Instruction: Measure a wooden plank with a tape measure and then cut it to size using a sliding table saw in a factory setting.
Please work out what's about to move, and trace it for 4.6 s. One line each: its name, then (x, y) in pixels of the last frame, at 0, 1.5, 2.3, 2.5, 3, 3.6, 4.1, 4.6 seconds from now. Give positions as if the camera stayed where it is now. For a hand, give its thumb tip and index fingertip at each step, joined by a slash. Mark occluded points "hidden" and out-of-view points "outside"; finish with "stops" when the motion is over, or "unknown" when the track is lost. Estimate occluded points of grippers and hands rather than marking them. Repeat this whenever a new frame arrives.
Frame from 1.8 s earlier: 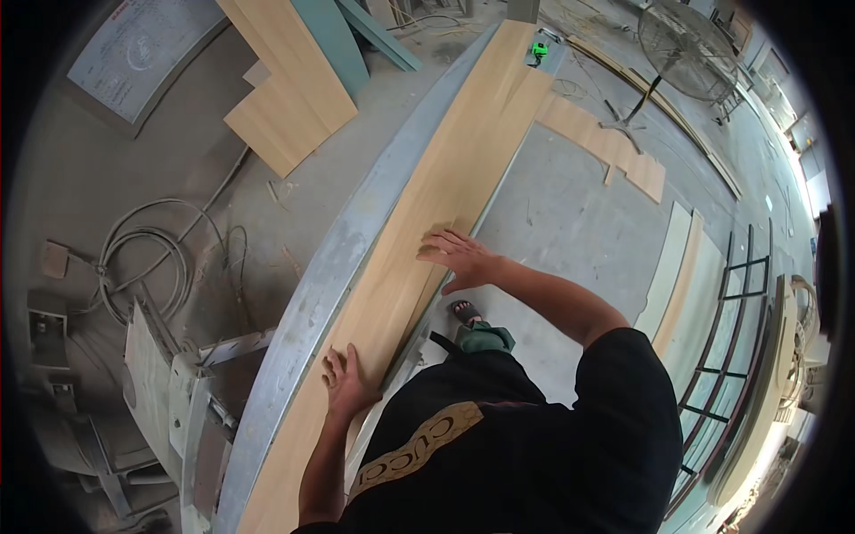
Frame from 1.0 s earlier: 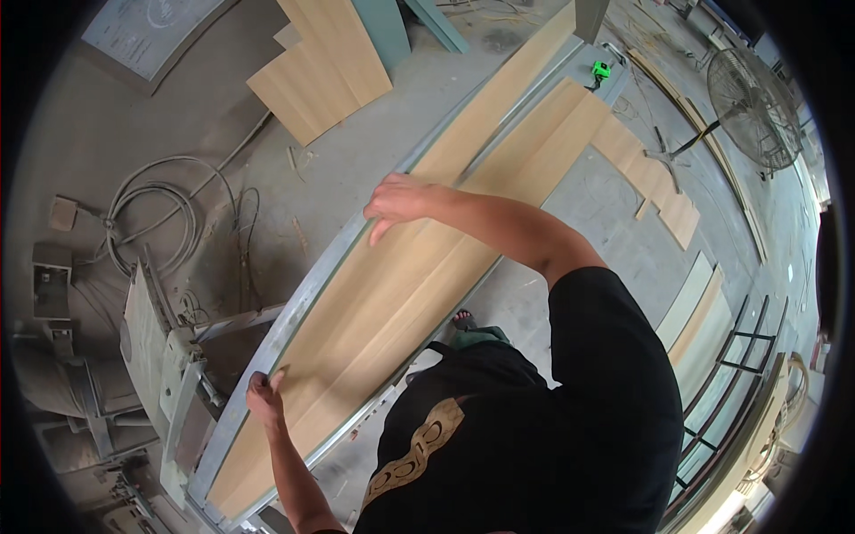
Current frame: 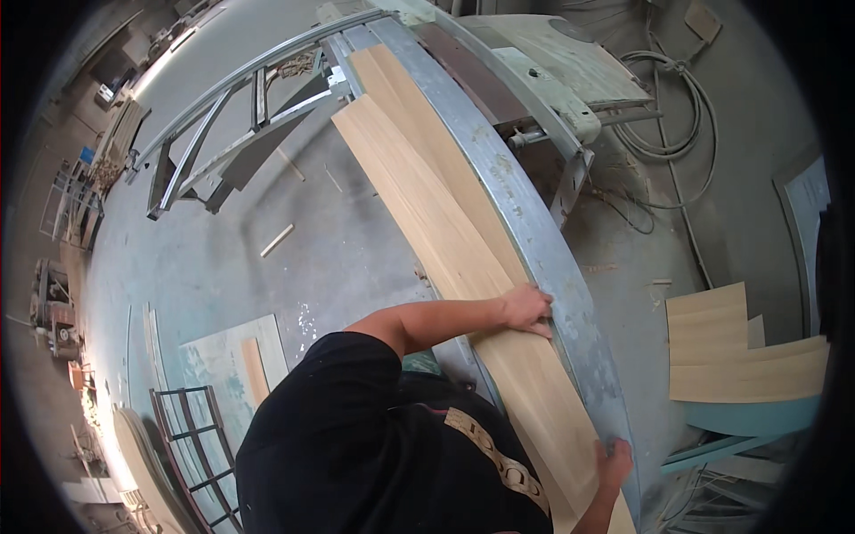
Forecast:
long light wood plank: (514, 278) (499, 225) stops
green tape measure: outside outside (595, 469) (503, 423) (335, 339) (318, 200) (378, 91) (383, 90)
left hand: (549, 338)/(536, 317) (508, 375)/(521, 358) (567, 475)/(565, 454) (493, 431)/(501, 405) (325, 337)/(324, 338) (305, 193)/(299, 198) (278, 134)/(277, 135) (305, 132)/(305, 135)
right hand: (602, 442)/(614, 442) outside (590, 476)/(603, 460) (481, 434)/(509, 425) (328, 349)/(329, 316) (308, 201)/(305, 187) (373, 95)/(375, 94) (379, 91)/(382, 92)

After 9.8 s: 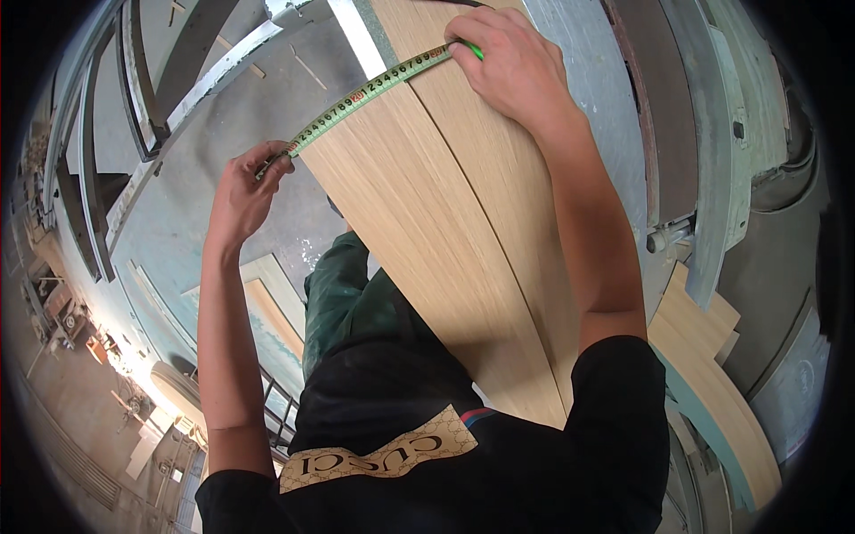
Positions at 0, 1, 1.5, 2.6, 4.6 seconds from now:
left hand: (287, 158)/(288, 155) (288, 158)/(289, 155) (290, 160)/(294, 149) (293, 154)/(298, 140) unknown

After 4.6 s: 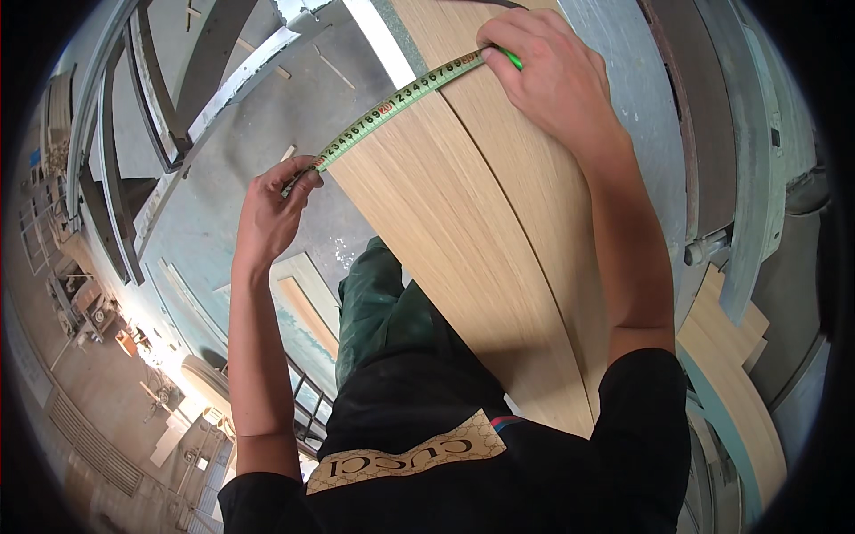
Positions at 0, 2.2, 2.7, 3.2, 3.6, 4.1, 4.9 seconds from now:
green tape measure: (508, 57) (508, 59) (510, 56) (488, 342) (461, 463) (484, 475) (527, 504)

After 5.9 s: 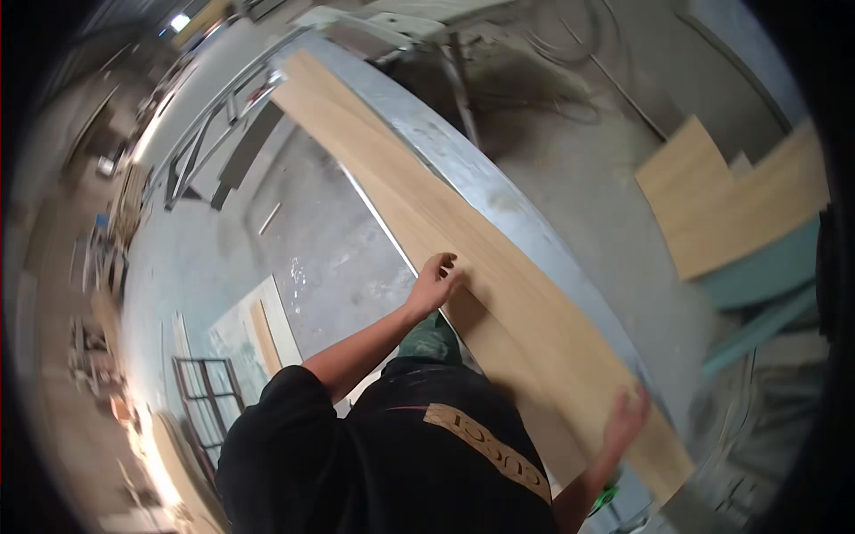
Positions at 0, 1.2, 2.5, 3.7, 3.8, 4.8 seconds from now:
shorter light wood plank: (474, 294) (437, 234) (501, 183) (492, 167) (492, 166) (489, 152)
left hand: (462, 269)/(454, 258) (356, 168)/(364, 186) (428, 133)/(458, 139) (393, 81)/(372, 79) (393, 81)/(372, 79) (389, 74)/(371, 72)
right hand: (622, 391)/(641, 385) (538, 312)/(557, 312) (628, 276)/(639, 298) (615, 234)/(630, 251) (616, 233)/(629, 248) (610, 211)/(622, 225)

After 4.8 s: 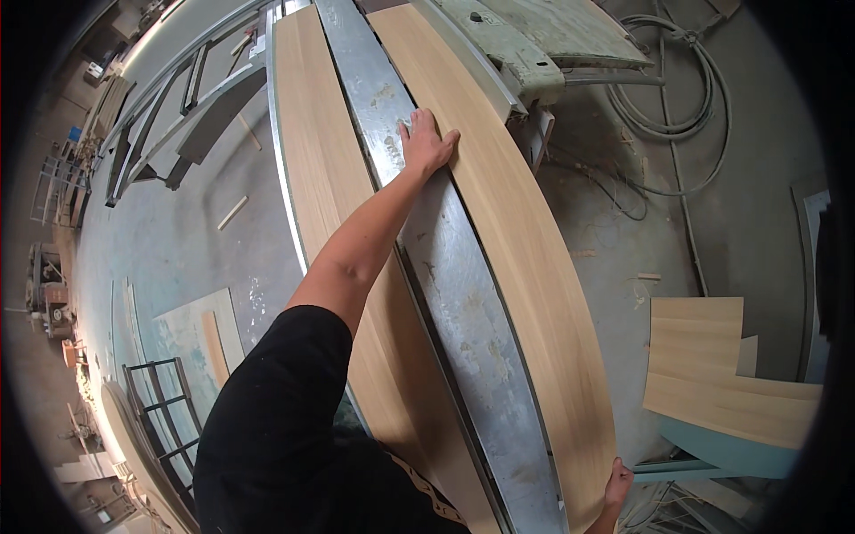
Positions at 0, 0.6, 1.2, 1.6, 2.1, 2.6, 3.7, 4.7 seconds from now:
shorter light wood plank: (532, 260) (529, 252) (528, 248) (525, 240) (520, 226) (513, 214) (500, 182) (478, 144)
left hand: (456, 132)/(426, 110) (452, 127)/(422, 106) (449, 122)/(419, 100) (446, 116)/(417, 95) (443, 107)/(414, 88) (435, 99)/(407, 80) (431, 80)/(403, 63) (418, 65)/(393, 51)
right hand: (618, 457)/(618, 476) (618, 452)/(617, 472) (617, 449)/(619, 468) (618, 445)/(618, 465) (617, 437)/(618, 458) unknown

